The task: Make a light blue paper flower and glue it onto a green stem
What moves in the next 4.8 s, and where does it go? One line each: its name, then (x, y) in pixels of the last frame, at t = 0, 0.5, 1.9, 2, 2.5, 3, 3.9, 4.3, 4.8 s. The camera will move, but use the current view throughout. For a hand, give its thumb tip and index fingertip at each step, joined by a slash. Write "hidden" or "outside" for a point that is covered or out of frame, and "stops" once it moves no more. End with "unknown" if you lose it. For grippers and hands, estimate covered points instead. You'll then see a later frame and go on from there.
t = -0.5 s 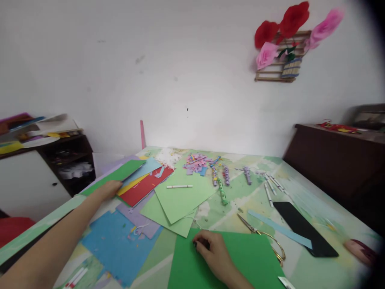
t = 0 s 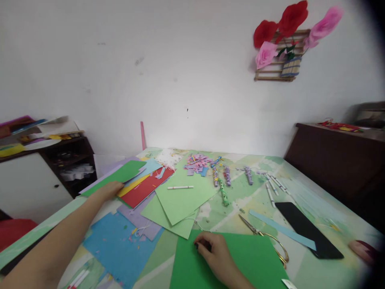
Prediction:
large green paper sheet: (232, 263) (232, 263) outside outside outside (195, 225) (155, 217) (156, 226) (156, 226)
light blue paper sheet: hidden hidden (266, 208) (275, 211) (287, 206) (294, 212) (237, 231) (222, 247) (217, 246)
right hand: (200, 246)/(194, 249) (200, 246)/(195, 248) (291, 239)/(295, 233) (301, 241)/(310, 236) (312, 241)/(318, 234) (321, 242)/(331, 241) (263, 260)/(259, 237) (246, 272)/(242, 248) (251, 257)/(251, 237)

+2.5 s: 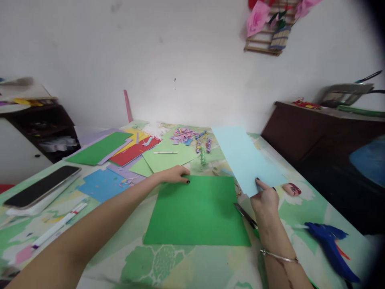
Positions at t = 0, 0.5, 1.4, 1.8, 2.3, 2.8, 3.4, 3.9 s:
large green paper sheet: (197, 209) (173, 168) (139, 162) (141, 169) stops
light blue paper sheet: (245, 159) (249, 162) (206, 174) (193, 184) (190, 185) (187, 183) (190, 184) (190, 185)
green utility knife: (257, 230) (257, 230) (257, 230) (257, 230) (257, 230) (257, 230) (278, 247) (276, 233)
left hand: (189, 183)/(184, 181) (161, 151)/(157, 155) (162, 171)/(166, 161) (178, 193)/(186, 195) (178, 193)/(183, 195) (180, 193)/(185, 193) (172, 188)/(185, 187) (169, 184)/(177, 185)
right hand: (256, 179)/(262, 175) (261, 178)/(268, 178) (219, 187)/(221, 178) (207, 195)/(208, 185) (213, 188)/(216, 180) (210, 199)/(206, 186) (251, 225)/(247, 216) (261, 210)/(260, 212)

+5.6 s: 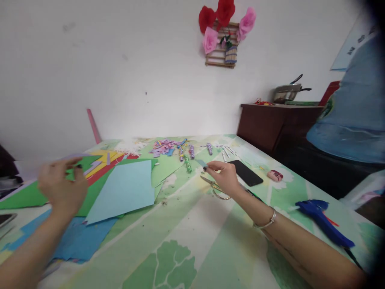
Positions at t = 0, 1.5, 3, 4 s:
light blue paper strip: (203, 165) (189, 198) (185, 191) (183, 196)
left hand: (87, 168)/(89, 161) (178, 204)/(178, 194) (186, 211)/(182, 214) (186, 209)/(182, 209)
right hand: (208, 168)/(204, 168) (195, 204)/(186, 206) (190, 209)/(189, 179) (188, 206)/(188, 199)

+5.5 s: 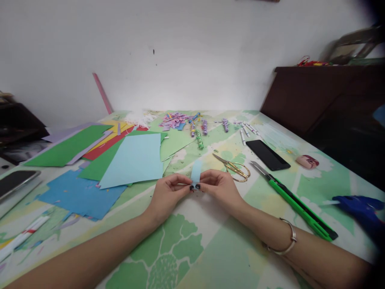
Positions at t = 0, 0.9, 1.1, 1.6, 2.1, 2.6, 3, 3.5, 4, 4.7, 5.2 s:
left hand: (195, 187)/(192, 184) (195, 183)/(193, 183) (194, 184)/(192, 184) (194, 186)/(189, 184) (194, 187)/(190, 184) (195, 187)/(188, 172) (194, 187)/(185, 175) (195, 189)/(183, 178) (191, 189)/(181, 182) (187, 181)/(178, 176) (189, 188)/(197, 189)
right hand: (196, 186)/(198, 182) (195, 187)/(196, 182) (196, 187)/(195, 181) (195, 189)/(195, 183) (195, 190)/(196, 183) (196, 187)/(197, 181) (197, 186)/(198, 181) (197, 192)/(194, 187) (200, 192)/(194, 187) (197, 186)/(198, 191) (199, 194)/(197, 197)

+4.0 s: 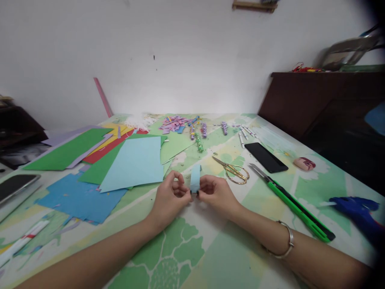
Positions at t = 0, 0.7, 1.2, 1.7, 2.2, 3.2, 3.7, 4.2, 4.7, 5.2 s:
light blue paper strip: (195, 177) (197, 176) (195, 177) (191, 178) (185, 176) (188, 180) stops
gold scissors: (230, 169) (230, 169) (230, 169) (229, 168) (230, 170) (215, 198) stops
left hand: (191, 192)/(181, 185) (187, 184)/(178, 179) (190, 191)/(197, 192) (189, 190)/(195, 184) (189, 189)/(190, 181) (193, 198)/(194, 185) (194, 200)/(195, 187) stops
right hand: (201, 195)/(194, 190) (197, 189)/(199, 194) (199, 197)/(197, 199) (234, 172)/(234, 170) (236, 178)/(234, 169) (213, 211)/(218, 213) (211, 211)/(216, 215) (210, 212)/(215, 216) (210, 215)/(214, 214) (209, 216)/(214, 215)

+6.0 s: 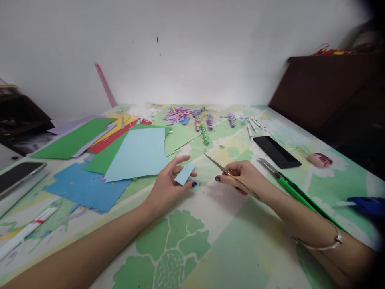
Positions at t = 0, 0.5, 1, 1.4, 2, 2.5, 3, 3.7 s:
light blue paper strip: (185, 173) (178, 169) stops
gold scissors: (229, 173) (233, 168) (218, 187) (220, 182) (216, 190) stops
small light blue paper piece: (196, 183) (166, 157) (203, 192) (196, 183) stops
left hand: (196, 182)/(192, 158) (166, 155)/(150, 140) (206, 193)/(199, 175) (199, 182)/(198, 182) stops
right hand: (217, 179)/(228, 184) (221, 168)/(226, 176) (210, 193)/(209, 194) (213, 189)/(219, 191) (211, 198)/(219, 199) stops

